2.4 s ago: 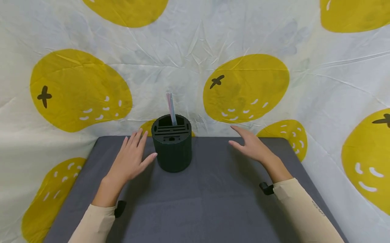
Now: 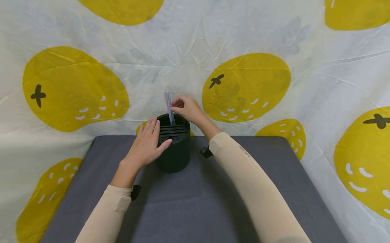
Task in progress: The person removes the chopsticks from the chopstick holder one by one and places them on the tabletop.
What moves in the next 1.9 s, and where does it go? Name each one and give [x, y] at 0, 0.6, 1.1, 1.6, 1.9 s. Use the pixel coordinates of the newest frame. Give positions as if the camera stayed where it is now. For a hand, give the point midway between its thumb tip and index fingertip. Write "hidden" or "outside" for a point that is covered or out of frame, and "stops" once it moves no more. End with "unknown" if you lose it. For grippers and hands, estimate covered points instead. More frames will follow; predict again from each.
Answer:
light blue chopstick: [171, 110] [171, 111] [172, 110] [175, 106] [178, 104]
right hand: [174, 107] [173, 110] [175, 109] [178, 103] [180, 98]

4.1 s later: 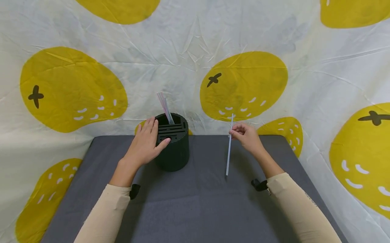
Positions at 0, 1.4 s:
light blue chopstick: [230, 144] [226, 174]
right hand: [235, 132] [227, 161]

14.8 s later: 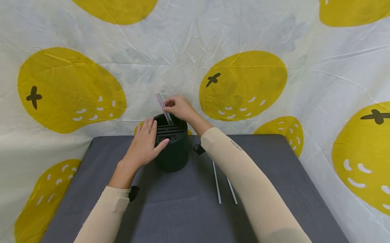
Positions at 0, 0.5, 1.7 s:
right hand: [166, 107] [167, 109] [170, 100]

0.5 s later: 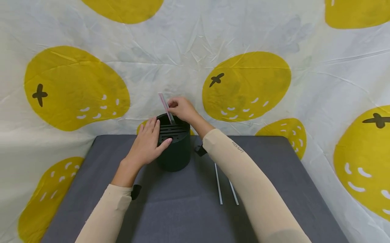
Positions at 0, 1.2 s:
pale green chopstick: [169, 109] [173, 102]
right hand: [170, 108] [174, 99]

